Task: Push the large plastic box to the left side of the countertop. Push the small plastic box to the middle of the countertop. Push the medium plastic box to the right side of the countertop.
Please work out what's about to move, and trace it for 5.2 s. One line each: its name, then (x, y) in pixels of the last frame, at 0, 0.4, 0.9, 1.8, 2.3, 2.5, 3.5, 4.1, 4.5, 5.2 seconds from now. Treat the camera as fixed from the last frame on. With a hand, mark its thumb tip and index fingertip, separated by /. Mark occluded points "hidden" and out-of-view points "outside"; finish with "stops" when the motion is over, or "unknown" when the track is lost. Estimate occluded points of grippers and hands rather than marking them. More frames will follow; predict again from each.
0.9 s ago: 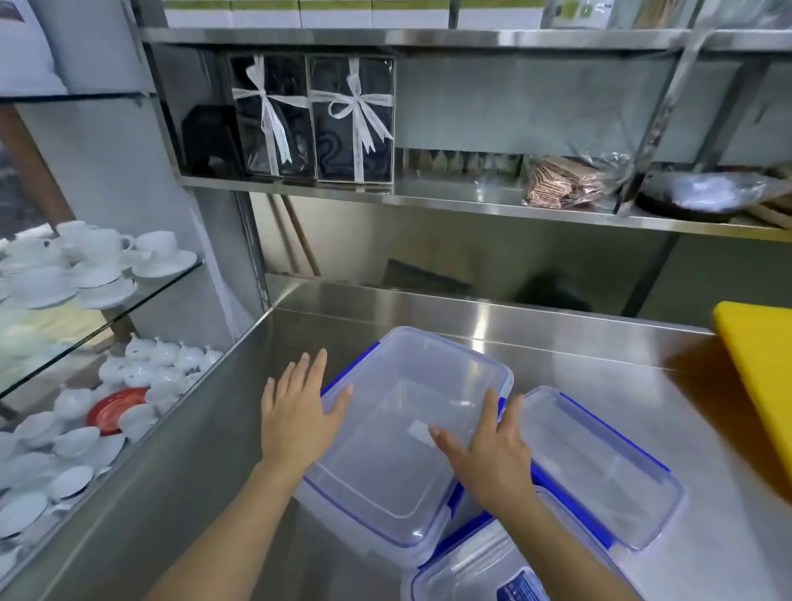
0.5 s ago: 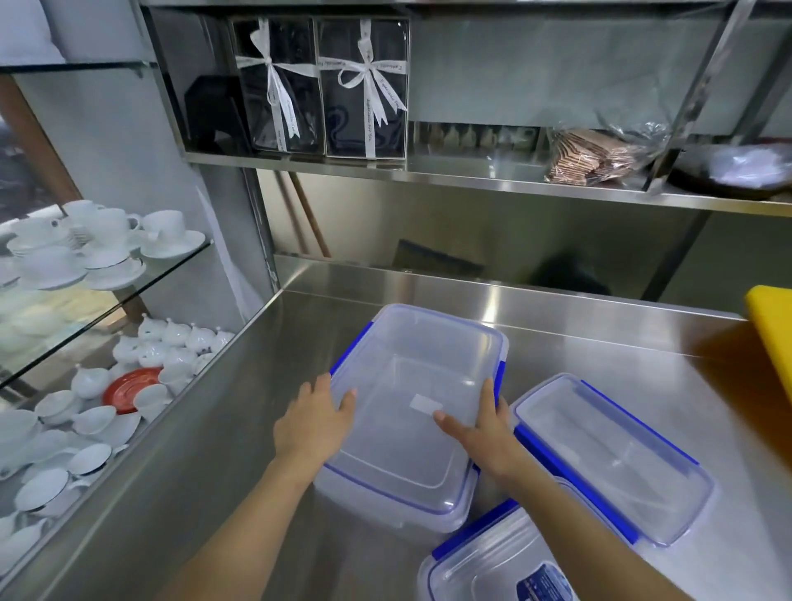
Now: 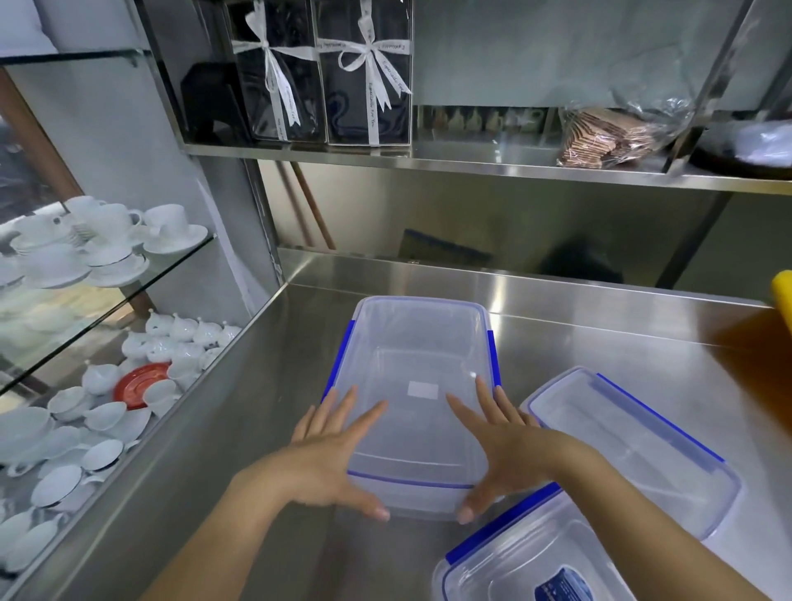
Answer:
large clear plastic box with blue clips: (415, 395) (416, 352) (414, 332) stops
small clear plastic box with blue clips: (634, 452) (634, 452) (634, 452) (602, 425) (588, 414) (578, 392) (570, 343) stops
medium clear plastic box with blue label: (535, 564) (535, 564) (535, 564) (535, 564) (535, 564) (535, 564) (535, 564) outside outside outside
left hand: (387, 518)/(387, 394) (386, 427)/(391, 359) (390, 390)/(390, 341) (619, 445)/(571, 406) (595, 460)/(572, 414) (579, 462)/(563, 446) (565, 426)/(531, 388) (540, 547)/(535, 544) (565, 544)/(519, 523) outside/(609, 545)
right hand: (456, 507)/(447, 388) (445, 434)/(450, 349) (453, 399)/(462, 341) (605, 418)/(639, 386) (618, 499)/(603, 401) (615, 457)/(605, 401) (614, 404)/(635, 390) (626, 589)/outside (648, 553)/(686, 535) outside/(684, 565)

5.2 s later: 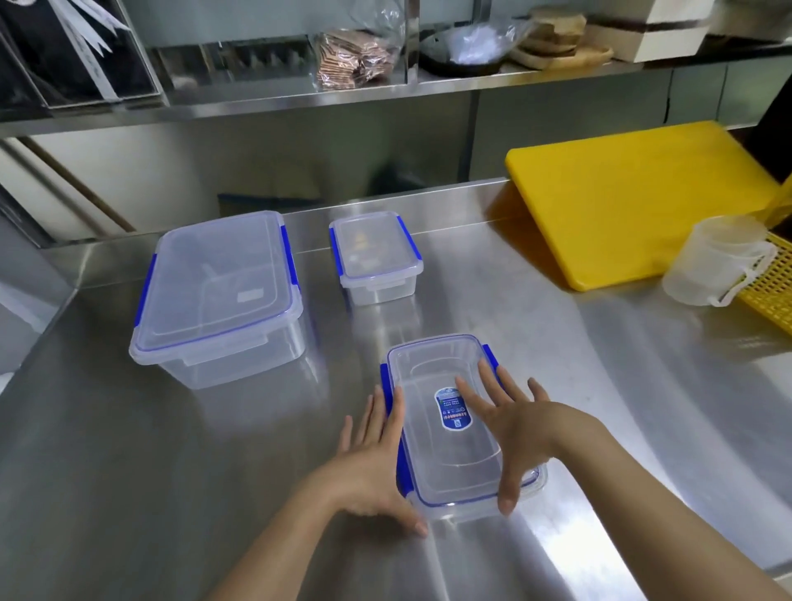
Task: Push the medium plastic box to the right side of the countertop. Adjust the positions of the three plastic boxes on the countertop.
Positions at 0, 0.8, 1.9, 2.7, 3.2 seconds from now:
small clear plastic box with blue clips: (375, 253) (375, 253) (375, 253) (380, 239) (377, 234)
medium clear plastic box with blue label: (459, 419) (480, 256) (504, 218) stops
left hand: (433, 529)/(399, 382) (475, 322)/(465, 273) (502, 276)/(493, 231) (385, 259)/(353, 241) (229, 285)/(185, 275)
right hand: (493, 503)/(454, 373) (509, 290)/(500, 270) (515, 253)/(529, 237) (405, 273)/(408, 242) (295, 310)/(297, 269)

